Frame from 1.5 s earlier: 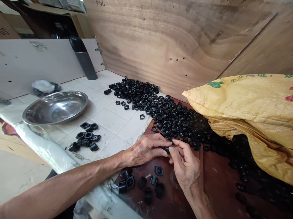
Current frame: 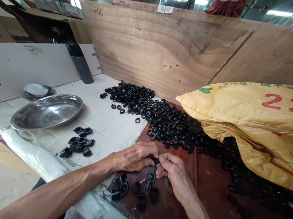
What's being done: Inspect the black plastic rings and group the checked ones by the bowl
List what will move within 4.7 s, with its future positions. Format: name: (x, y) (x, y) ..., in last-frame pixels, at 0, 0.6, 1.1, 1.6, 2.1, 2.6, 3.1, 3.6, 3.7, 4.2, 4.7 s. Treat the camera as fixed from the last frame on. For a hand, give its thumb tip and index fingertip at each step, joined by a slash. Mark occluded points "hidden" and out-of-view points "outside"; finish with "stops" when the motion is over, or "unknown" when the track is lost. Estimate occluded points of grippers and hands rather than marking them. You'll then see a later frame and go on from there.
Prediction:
black plastic ring: (156, 161) (155, 156) (144, 184) stops
black plastic ring: hidden hidden hidden (154, 144) (159, 147) (160, 148) stops
left hand: (154, 162)/(157, 161) (153, 159)/(155, 156) (153, 146)/(155, 139) (153, 146)/(153, 148) (159, 151)/(162, 144) (162, 153)/(162, 147) (162, 153)/(162, 147) (161, 155)/(163, 149) (162, 155)/(163, 150) (162, 155)/(164, 150) (162, 152)/(163, 148)
right hand: (157, 154)/(157, 162) (157, 154)/(157, 156) (166, 150)/(164, 143) (161, 151)/(158, 147) (162, 150)/(160, 145) (162, 150)/(161, 148) (163, 152)/(161, 148) (163, 150)/(162, 158) (163, 151)/(162, 152) (166, 150)/(162, 150) (164, 151)/(161, 157)

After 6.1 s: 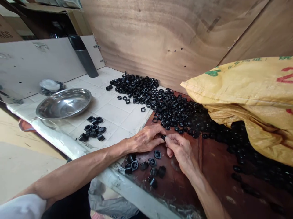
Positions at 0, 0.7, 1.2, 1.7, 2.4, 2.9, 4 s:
bunch of black plastic rings: (145, 167) (125, 160) (85, 129) stops
left hand: (162, 141)/(167, 138) (144, 156)/(150, 148) (116, 126)/(114, 122) (143, 96)/(136, 92) (156, 119)/(154, 114) (162, 131)/(160, 121) (157, 142)/(159, 137)
right hand: (166, 136)/(167, 141) (170, 135)/(172, 139) (176, 134)/(177, 137) (196, 131)/(198, 129) (185, 133)/(184, 125) (177, 133)/(175, 124) (171, 136)/(171, 132)

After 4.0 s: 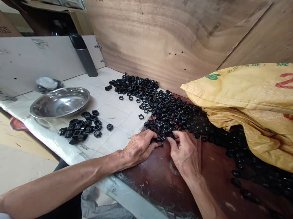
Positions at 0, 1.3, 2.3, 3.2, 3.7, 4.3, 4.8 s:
black plastic ring: hidden (162, 139) (161, 139) (160, 137) (159, 140) (149, 176) (149, 176)
left hand: (156, 144)/(158, 139) (161, 145)/(164, 138) (162, 142)/(163, 138) (160, 140)/(160, 136) (161, 143)/(161, 140) (158, 148)/(159, 142) (154, 150)/(159, 145)
right hand: (170, 138)/(170, 133) (165, 141)/(165, 137) (165, 141)/(163, 138) (161, 142)/(163, 150) (160, 143)/(162, 141) (162, 142)/(161, 137) (169, 140)/(165, 133)

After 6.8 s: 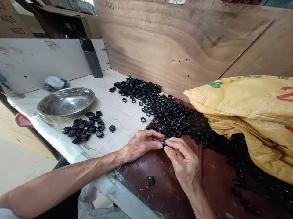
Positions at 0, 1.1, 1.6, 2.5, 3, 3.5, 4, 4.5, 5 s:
black plastic ring: (163, 142) (164, 145) (163, 143) (163, 145) (160, 155) (143, 168) stops
black plastic ring: hidden hidden hidden hidden hidden (163, 148) (164, 143) stops
left hand: (164, 146)/(164, 138) (164, 146)/(164, 142) (165, 146)/(164, 142) (163, 148)/(165, 145) (160, 158)/(162, 158) (163, 152)/(168, 146) (166, 146)/(168, 142) (166, 145)/(167, 138) (165, 145)/(167, 138)
right hand: (167, 146)/(165, 145) (169, 145)/(167, 155) (164, 147)/(164, 144) (164, 146)/(164, 148) (163, 150)/(162, 162) (175, 151)/(175, 147) (169, 146)/(169, 137) (171, 145)/(169, 140) (169, 145)/(169, 142)

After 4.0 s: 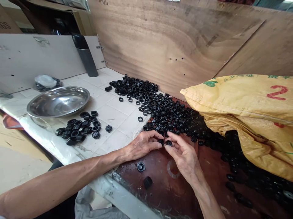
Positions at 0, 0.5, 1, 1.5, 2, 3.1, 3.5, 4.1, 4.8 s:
left hand: (163, 145)/(165, 141) (163, 144)/(164, 136) (162, 144)/(164, 137) (161, 141)/(161, 134) (162, 144)/(163, 137) (164, 146)/(163, 139) (165, 148)/(164, 142) (165, 148)/(164, 142) (163, 145)/(162, 140)
right hand: (166, 144)/(166, 136) (168, 143)/(166, 139) (166, 144)/(166, 140) (168, 143)/(169, 138) (165, 144)/(164, 141) (167, 144)/(168, 138) (167, 143)/(167, 137) (168, 143)/(164, 146) (165, 145)/(164, 153)

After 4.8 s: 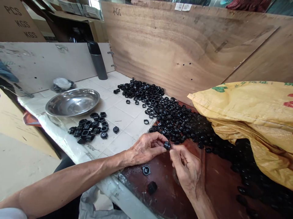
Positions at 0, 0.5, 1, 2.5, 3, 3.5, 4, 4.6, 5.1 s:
black plastic ring: (168, 145) (167, 146) (168, 147) (163, 193) stops
black plastic ring: hidden hidden hidden (165, 145) (166, 146) (164, 139) (170, 144) (169, 146) (169, 147)
left hand: (170, 149)/(169, 144) (170, 150)/(169, 146) (171, 151)/(169, 146) (163, 148)/(162, 150) (164, 148)/(166, 147) (164, 143)/(165, 137) (171, 148)/(171, 140) (172, 151)/(170, 144) (172, 152)/(170, 146)
right hand: (172, 150)/(171, 158) (171, 150)/(169, 148) (171, 148)/(170, 153) (172, 149)/(170, 147) (166, 149)/(168, 149) (167, 147)/(170, 144) (174, 147)/(174, 141) (173, 148)/(172, 143) (173, 149)/(172, 144)

